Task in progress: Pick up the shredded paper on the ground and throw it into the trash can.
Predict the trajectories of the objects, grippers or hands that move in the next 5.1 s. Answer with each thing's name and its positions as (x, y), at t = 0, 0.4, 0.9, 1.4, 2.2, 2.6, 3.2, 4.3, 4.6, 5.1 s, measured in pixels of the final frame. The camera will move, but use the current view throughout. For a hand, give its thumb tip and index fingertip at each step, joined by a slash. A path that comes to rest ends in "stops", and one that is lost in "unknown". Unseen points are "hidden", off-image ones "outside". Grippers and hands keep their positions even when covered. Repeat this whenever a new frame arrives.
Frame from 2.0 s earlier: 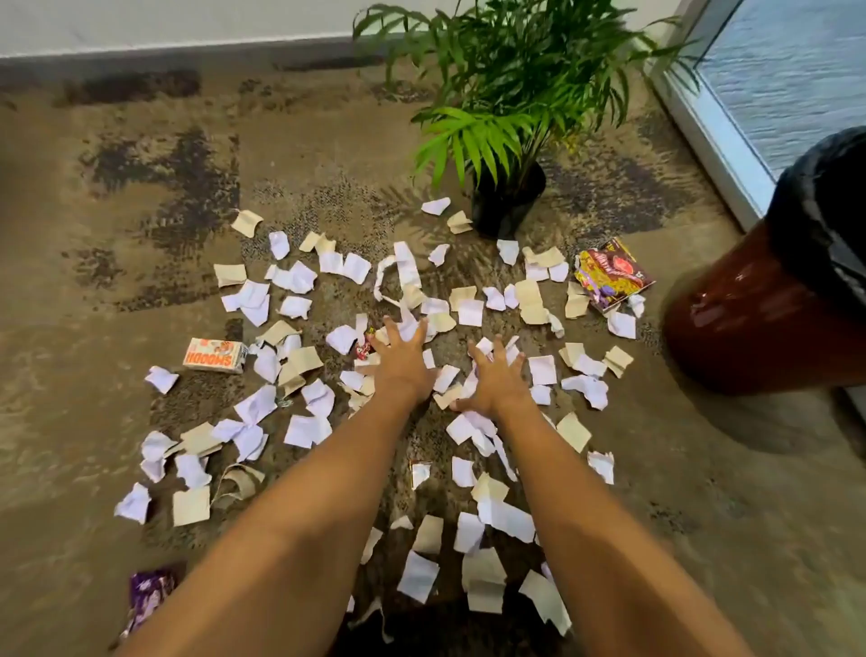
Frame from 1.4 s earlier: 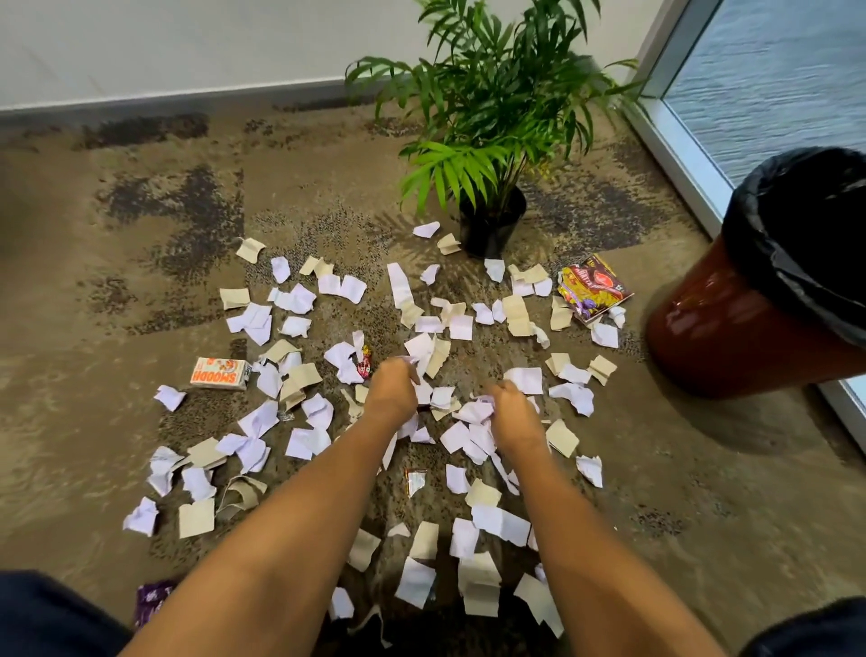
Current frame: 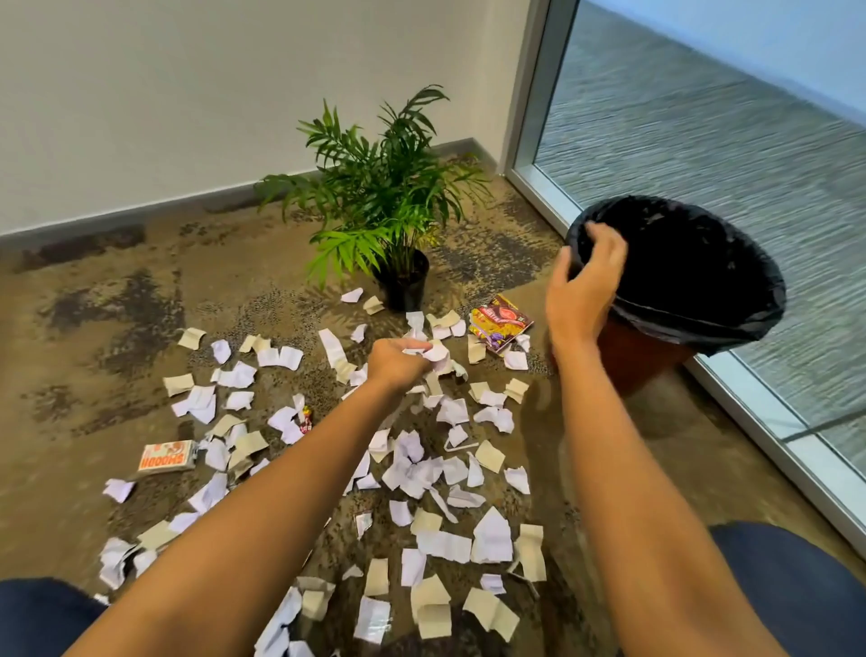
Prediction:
colorful snack wrapper: (499, 322) (499, 322) (499, 322) (499, 322) (499, 322) (499, 322) (499, 322) (483, 326) (456, 295) (580, 190)
handful of paper scraps: (429, 352) (438, 356) (430, 358) (570, 268) hidden hidden hidden hidden hidden hidden
left hand: (436, 363)/(433, 352) (428, 367)/(436, 347) (445, 381)/(448, 355) (428, 406)/(426, 396) (388, 431)/(380, 418) (397, 416)/(379, 396) (421, 428)/(379, 377) (423, 429)/(381, 376) (422, 429)/(383, 377) (450, 380)/(414, 346)
right hand: (565, 248)/(583, 230) (458, 335)/(422, 346) (425, 347)/(426, 344) (580, 242)/(590, 235) unknown

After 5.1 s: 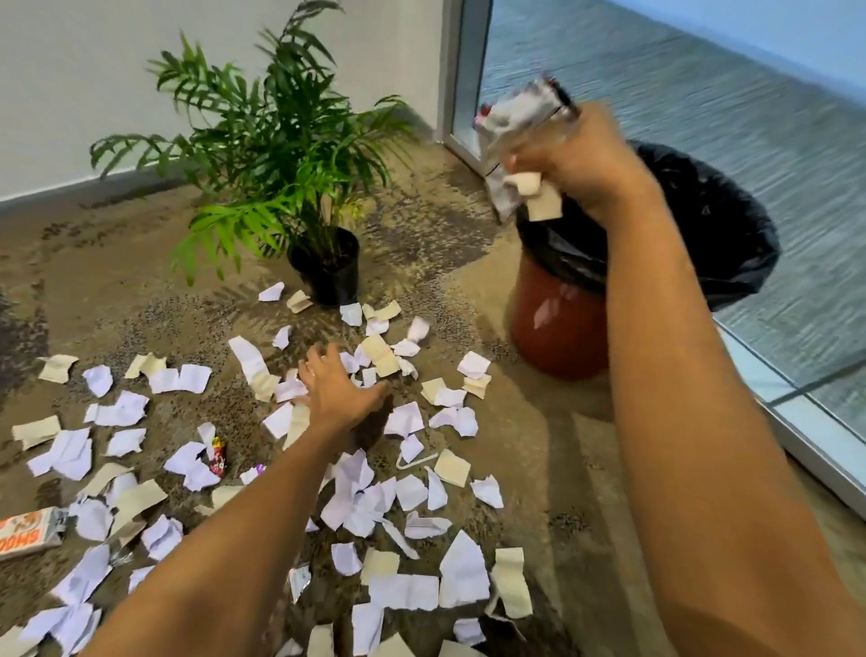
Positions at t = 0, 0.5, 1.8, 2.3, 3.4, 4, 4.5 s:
handful of paper scraps: hidden (375, 368) (335, 411) (368, 407) (362, 388) (445, 276) (591, 174)
handful of paper scraps: hidden hidden (452, 390) (417, 424) (436, 415) (533, 259) (717, 204)
left hand: (393, 382)/(345, 346) (414, 421)/(388, 378) (342, 405)/(342, 401) (376, 405)/(378, 402) (371, 393)/(374, 387) (468, 275)/(466, 263) (613, 174)/(615, 167)
right hand: (519, 165)/(521, 144) (567, 242)/(592, 212) (433, 377)/(462, 355) (384, 477)/(405, 408) (431, 424)/(432, 416) (517, 255)/(517, 251) (679, 204)/(712, 189)

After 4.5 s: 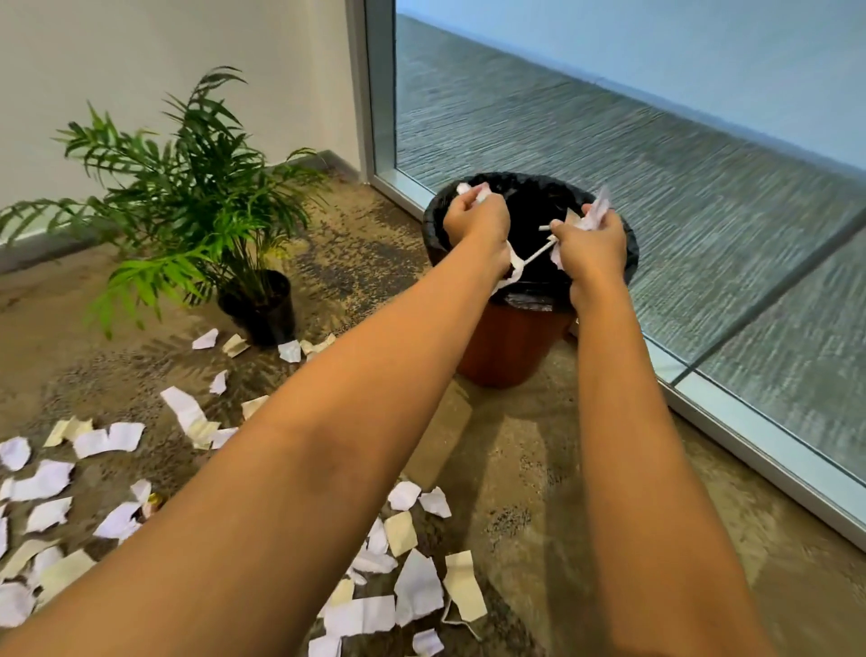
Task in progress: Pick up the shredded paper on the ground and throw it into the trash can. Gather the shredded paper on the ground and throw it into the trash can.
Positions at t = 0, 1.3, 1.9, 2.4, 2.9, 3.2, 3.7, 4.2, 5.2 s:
handful of white paper scraps: hidden hidden hidden hidden (236, 446) (236, 446) (238, 430) (253, 463) (294, 510)
handful of white and beige paper scraps: hidden (338, 388) (338, 388) (338, 388) (338, 388) (338, 388) (332, 386) (311, 430) (364, 469)
left hand: (497, 202)/(499, 196) (367, 475)/(324, 427) (345, 495)/(322, 426) (341, 494)/(321, 428) (331, 474)/(323, 428) (327, 456)/(314, 430) (287, 444)/(263, 402) (282, 467)/(257, 430) (286, 525)/(294, 506)
right hand: (552, 223)/(578, 208) (526, 221)/(533, 216) (554, 210)/(551, 214) (523, 240)/(523, 233) (361, 317)/(351, 311) (346, 377)/(363, 364) (307, 400)/(325, 372) (314, 436)/(303, 425) (356, 482)/(362, 463)

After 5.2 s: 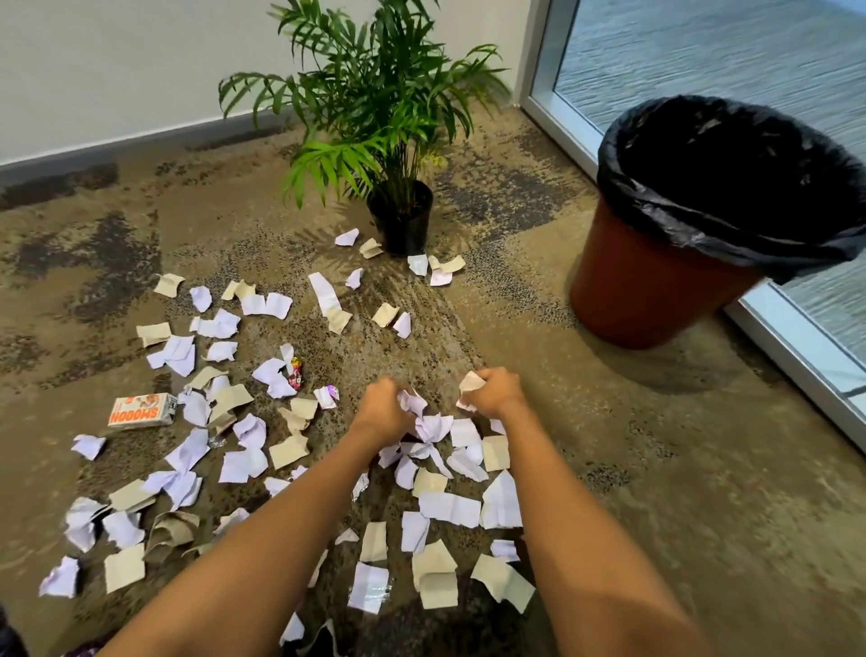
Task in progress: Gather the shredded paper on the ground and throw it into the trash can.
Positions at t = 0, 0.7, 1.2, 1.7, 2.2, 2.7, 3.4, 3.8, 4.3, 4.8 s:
handful of white paper scraps: (409, 404) (484, 280) (663, 157) (704, 138) hidden hidden hidden hidden hidden hidden
handful of white and beige paper scraps: (471, 389) (606, 203) (730, 181) hidden hidden hidden hidden hidden hidden hidden
left hand: (399, 415)/(407, 401) (491, 273)/(505, 260) (667, 150)/(683, 125) (736, 136)/(706, 134) (657, 117)/(666, 112) (481, 314)/(481, 303) (369, 339)/(329, 307) (368, 334)/(329, 303) (367, 334)/(330, 305) (366, 334)/(319, 302)
right hand: (464, 397)/(470, 383) (586, 207)/(589, 194) (732, 159)/(752, 153) (746, 156)/(741, 164) (750, 160)/(747, 156) (566, 207)/(555, 200) (413, 305)/(411, 290) (347, 281)/(345, 259) (323, 267)/(332, 242) (349, 300)/(353, 286)

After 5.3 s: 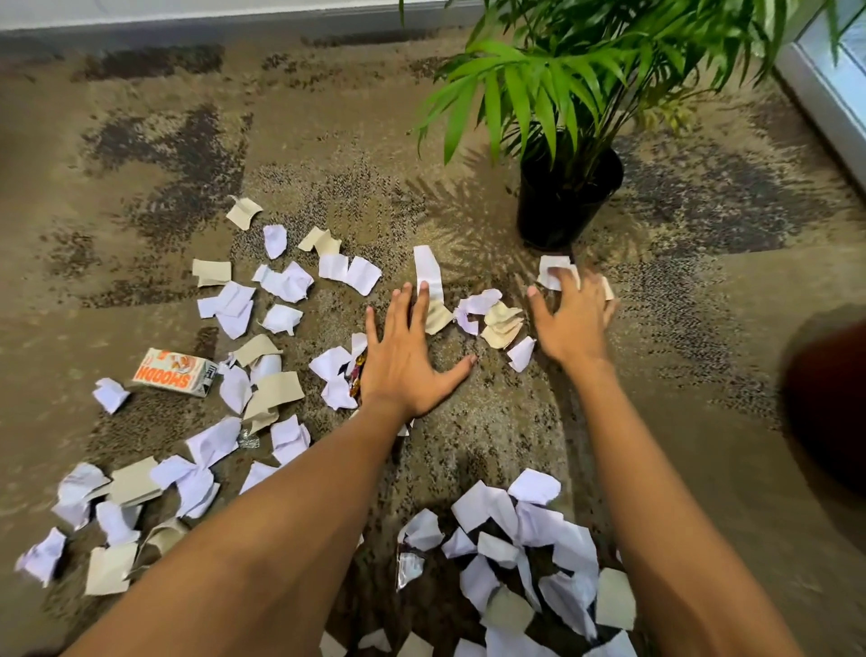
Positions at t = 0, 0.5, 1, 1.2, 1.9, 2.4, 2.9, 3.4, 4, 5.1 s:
handful of paper scraps: (432, 287) (432, 287) (442, 299) (448, 309) (421, 340) (418, 320) (408, 322) (378, 323) (375, 324) (629, 291)
handful of white and beige paper scraps: (492, 321) (512, 314) (494, 335) (496, 357) (543, 361) (560, 385) (487, 418) (461, 376) (440, 343) (771, 286)
left hand: (473, 351)/(422, 286) (466, 328)/(398, 270) (475, 343)/(465, 294) (470, 339)/(467, 311) (431, 349)/(420, 342) (430, 334)/(418, 325) (418, 333)/(409, 325) (392, 337)/(381, 333) (388, 333)/(376, 331) (668, 293)/(657, 286)
right hand: (532, 287)/(553, 276) (534, 285)/(559, 277) (478, 350)/(481, 317) (485, 376)/(493, 334) (521, 370)/(515, 359) (550, 406)/(535, 387) (484, 406)/(487, 416) (463, 397)/(465, 379) (437, 357)/(445, 319) (742, 278)/(739, 275)

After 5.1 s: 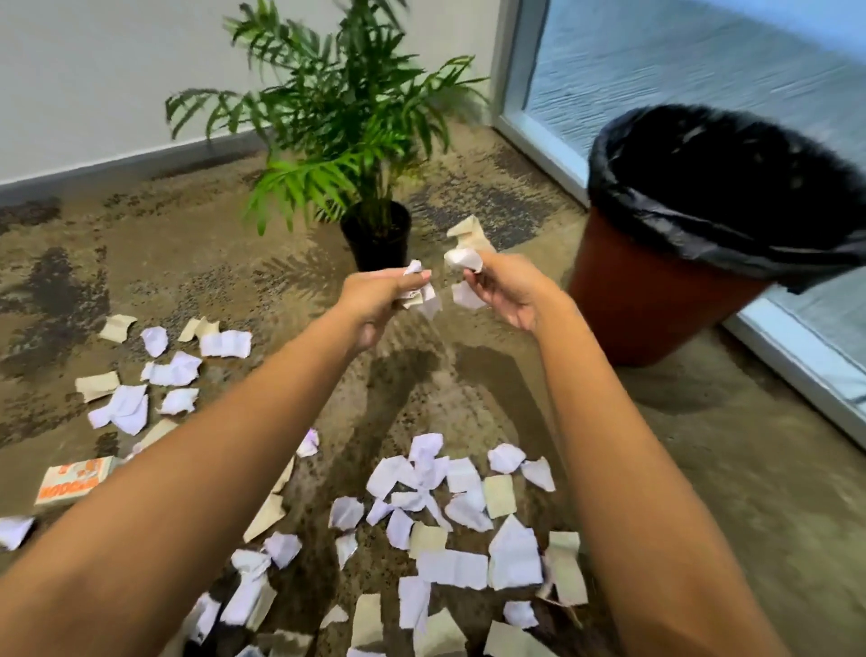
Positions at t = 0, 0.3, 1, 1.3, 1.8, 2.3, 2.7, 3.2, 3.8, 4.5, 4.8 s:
handful of paper scraps: (418, 287) (538, 169) hidden hidden hidden hidden hidden hidden hidden hidden hidden
handful of white and beige paper scraps: (467, 257) (645, 105) hidden hidden hidden hidden hidden hidden hidden hidden hidden
handful of white paper scraps: (410, 477) (410, 477) (410, 477) (410, 477) (410, 477) (410, 477) (430, 464) (425, 451) (411, 458) (336, 414) (329, 383)
handful of paper scraps: hidden hidden hidden hidden hidden hidden (472, 492) (438, 504) (435, 484) (405, 465) (347, 501)
left hand: (430, 279)/(427, 278) (552, 148)/(555, 149) (693, 148)/(694, 136) (627, 158)/(631, 133) (417, 272)/(421, 258) (352, 416)/(347, 385) (437, 526)/(424, 433) (413, 546)/(435, 468) (393, 510)/(396, 485) (316, 451)/(312, 430) (317, 419)/(301, 395)
right hand: (457, 258)/(455, 257) (639, 107)/(639, 104) (769, 139)/(755, 163) (715, 135)/(697, 138) (481, 246)/(473, 247) (385, 423)/(386, 421) (451, 471)/(485, 436) (409, 516)/(438, 448) (445, 492)/(449, 474) (387, 486)/(396, 476) (303, 537)/(336, 476)

